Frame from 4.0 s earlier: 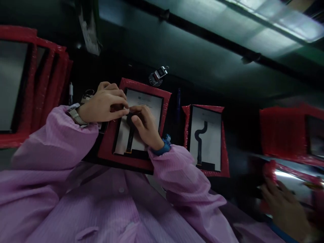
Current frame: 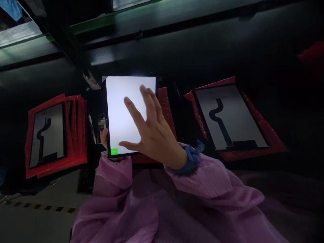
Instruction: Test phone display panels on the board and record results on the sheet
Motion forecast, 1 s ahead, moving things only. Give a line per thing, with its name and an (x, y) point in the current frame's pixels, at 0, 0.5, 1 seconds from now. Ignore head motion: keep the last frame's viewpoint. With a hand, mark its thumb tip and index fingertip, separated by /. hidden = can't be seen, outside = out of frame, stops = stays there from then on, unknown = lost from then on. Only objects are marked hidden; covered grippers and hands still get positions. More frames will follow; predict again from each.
right hand: (119, 139)/(125, 98) (127, 128)/(125, 120) (156, 153)/(155, 134)

